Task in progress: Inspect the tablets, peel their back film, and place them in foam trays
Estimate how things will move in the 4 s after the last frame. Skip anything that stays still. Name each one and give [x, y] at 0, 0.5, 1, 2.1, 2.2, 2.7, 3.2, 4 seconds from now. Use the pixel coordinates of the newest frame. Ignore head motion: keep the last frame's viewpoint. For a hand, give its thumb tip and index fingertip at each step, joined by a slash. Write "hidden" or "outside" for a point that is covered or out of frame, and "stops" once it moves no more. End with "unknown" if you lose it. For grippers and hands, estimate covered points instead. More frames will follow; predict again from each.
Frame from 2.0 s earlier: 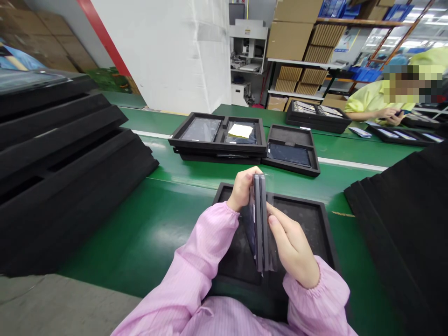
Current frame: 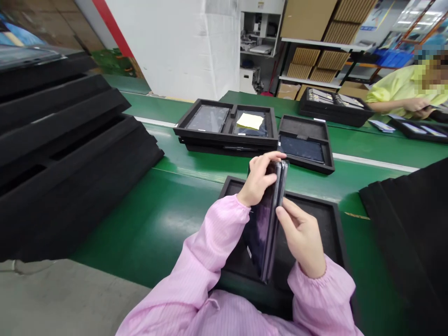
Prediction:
gray tablet with protective film: [265, 220] [282, 236] [289, 246] [241, 211] [241, 210] [242, 206] [243, 208] [241, 221]
gray tablet with protective film: [275, 222] [285, 238] [286, 248] hidden hidden hidden hidden hidden
right hand: [275, 207]/[268, 194] [294, 206]/[288, 197] [300, 211]/[300, 214] [267, 205]/[269, 205] [271, 212]/[272, 214] [197, 276]/[197, 289] [192, 276]/[193, 283] [257, 236]/[255, 234]

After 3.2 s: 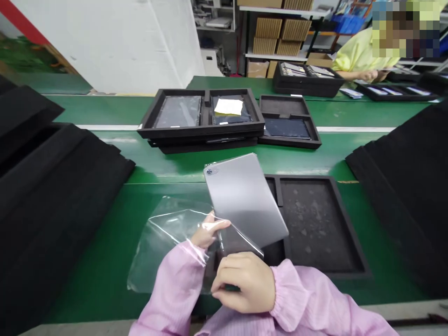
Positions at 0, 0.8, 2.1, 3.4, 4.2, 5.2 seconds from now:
gray tablet with protective film: [246, 203] [251, 223] [357, 218] [322, 220] stops
gray tablet with protective film: hidden hidden [249, 217] [256, 214] [257, 215] [292, 229]
left hand: [231, 222]/[230, 211] [231, 228]/[231, 214] [240, 225]/[240, 215] [240, 239]/[244, 231] [242, 241]/[244, 231] [243, 221]/[247, 207]
right hand: [210, 293]/[213, 298] [267, 228]/[264, 225] [359, 231]/[353, 220] [203, 277]/[204, 284] [235, 268]/[242, 277] [289, 219]/[287, 212]

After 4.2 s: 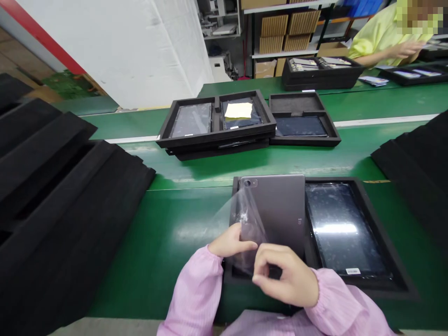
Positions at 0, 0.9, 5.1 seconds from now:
gray tablet with protective film: [273, 219] [313, 236] hidden
left hand: [258, 246]/[260, 236] [259, 227]/[262, 211] unknown
right hand: [254, 276]/[261, 287] [310, 225]/[307, 217] unknown

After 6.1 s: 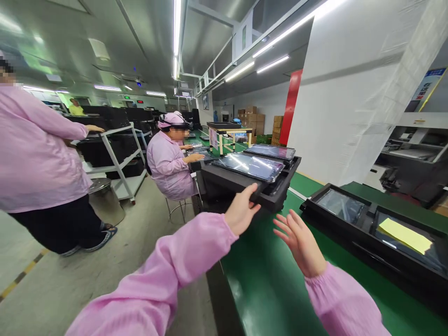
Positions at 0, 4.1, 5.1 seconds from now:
black foam tray: [258, 183] outside outside
black foam sheet: [258, 162] outside outside
gray tablet with protective film: [249, 166] outside outside
gray tablet with protective film: [271, 151] hidden outside
left hand: [256, 185]/[256, 188] [273, 304]/[274, 289] outside/[309, 311]

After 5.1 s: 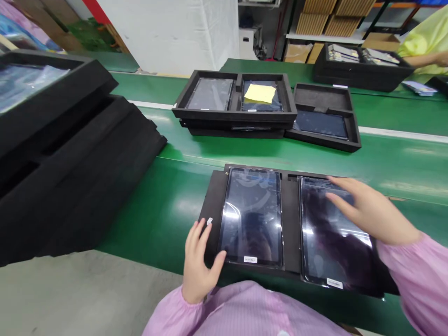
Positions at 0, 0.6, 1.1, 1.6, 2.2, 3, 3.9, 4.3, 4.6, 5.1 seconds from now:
left hand: [218, 246]/[209, 223] [229, 253]/[220, 225] [231, 257]/[219, 226] [219, 251]/[218, 226] [224, 249]/[225, 223] [305, 262]/[290, 221] [300, 262]/[292, 219] [301, 262]/[293, 218] [304, 262]/[300, 222] [205, 234]/[195, 226]
right hand: [329, 193]/[324, 180] [271, 178]/[268, 181] [323, 210]/[329, 226] [251, 181]/[247, 169] [315, 161]/[309, 153] [404, 309]/[399, 325] unknown

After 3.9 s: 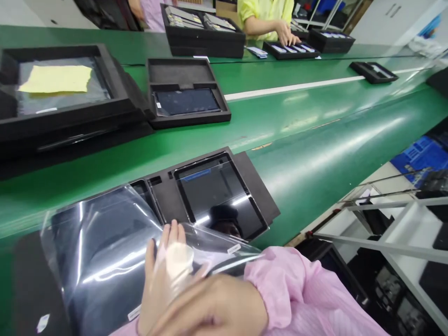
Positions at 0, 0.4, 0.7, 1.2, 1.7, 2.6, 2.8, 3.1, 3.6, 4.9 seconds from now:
gray tablet with protective film: [109, 259] [109, 259] [109, 259] [109, 259] [85, 294] [135, 260] [133, 233] [131, 208] [100, 254] [195, 212]
gray tablet with protective film: [221, 203] [221, 203] [221, 203] [225, 209] [156, 251] [146, 245] [144, 219] [144, 216] [111, 263] [163, 232]
left hand: [205, 256]/[180, 223] [207, 255]/[180, 221] [208, 253]/[188, 220] outside outside/[54, 334] [112, 320]/[131, 282] [112, 310]/[120, 267] [72, 278]/[68, 266] unknown

